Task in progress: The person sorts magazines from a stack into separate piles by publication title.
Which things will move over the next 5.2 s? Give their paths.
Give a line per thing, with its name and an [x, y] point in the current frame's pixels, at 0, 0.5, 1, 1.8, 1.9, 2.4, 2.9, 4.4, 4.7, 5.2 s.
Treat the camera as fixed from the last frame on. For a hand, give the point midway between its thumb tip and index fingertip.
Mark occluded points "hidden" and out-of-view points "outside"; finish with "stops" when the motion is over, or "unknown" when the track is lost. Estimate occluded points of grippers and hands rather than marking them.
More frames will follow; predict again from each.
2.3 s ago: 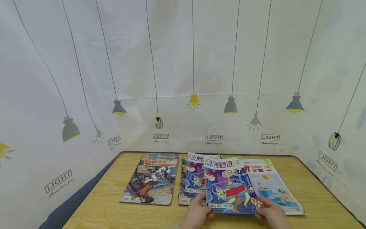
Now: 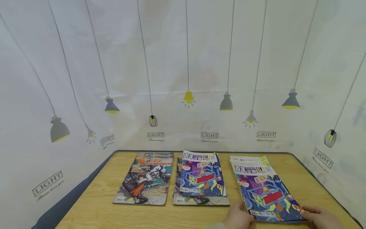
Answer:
purple cartoon-cover magazine: [201, 173] [201, 173] [201, 173] [200, 175] [200, 174] [201, 175] [201, 176] [198, 188] stops

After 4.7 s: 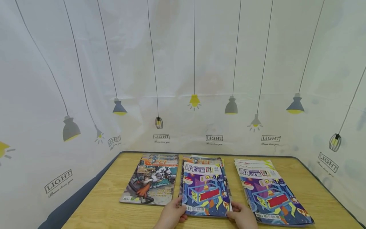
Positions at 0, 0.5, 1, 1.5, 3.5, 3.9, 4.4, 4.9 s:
purple cartoon-cover magazine: [205, 188] [205, 189] [205, 189] [208, 186] [269, 193] stops
left hand: [184, 197] [184, 198] [184, 198] [187, 197] [254, 209] [239, 200] [211, 186] [189, 183]

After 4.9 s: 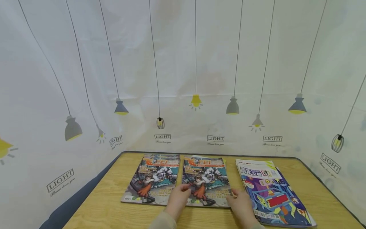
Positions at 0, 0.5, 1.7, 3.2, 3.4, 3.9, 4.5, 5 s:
orange-titled anime-cover magazine: [205, 181] [205, 180] [205, 180] [207, 190] [207, 192] [205, 188] [179, 180] [156, 180]
left hand: [190, 184] [184, 187] [184, 188] [182, 201] [182, 200] [179, 198] [155, 191] [132, 191]
right hand: [228, 189] [227, 193] [227, 194] [232, 203] [232, 205] [230, 202] [204, 191] [179, 191]

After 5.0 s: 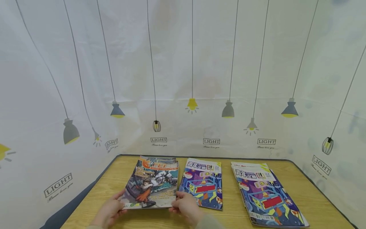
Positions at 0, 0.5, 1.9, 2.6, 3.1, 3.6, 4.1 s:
orange-titled anime-cover magazine: [153, 183] [148, 189] stops
left hand: [128, 195] [123, 199] [164, 186] [183, 185] [183, 188] stops
right hand: [176, 194] [169, 201] [197, 195] [217, 190] [220, 194] [223, 194] [223, 194]

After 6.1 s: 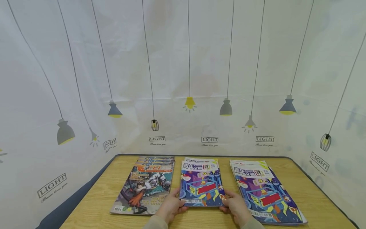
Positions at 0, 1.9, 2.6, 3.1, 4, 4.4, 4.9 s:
purple cartoon-cover magazine: [201, 183] [260, 190] [266, 196] stops
purple cartoon-cover magazine: [200, 160] [200, 160] [200, 160] [200, 160] [200, 160] [204, 182] [205, 181]
left hand: [182, 191] [243, 202] [251, 210] [231, 200] [185, 177] [184, 181] [181, 184]

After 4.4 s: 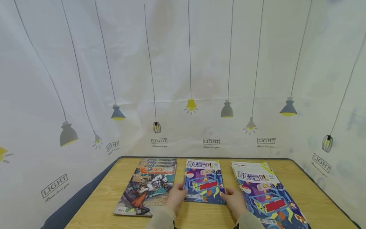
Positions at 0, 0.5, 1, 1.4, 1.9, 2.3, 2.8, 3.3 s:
left hand: [185, 183] [183, 186] [183, 187] [187, 189] [185, 189] stops

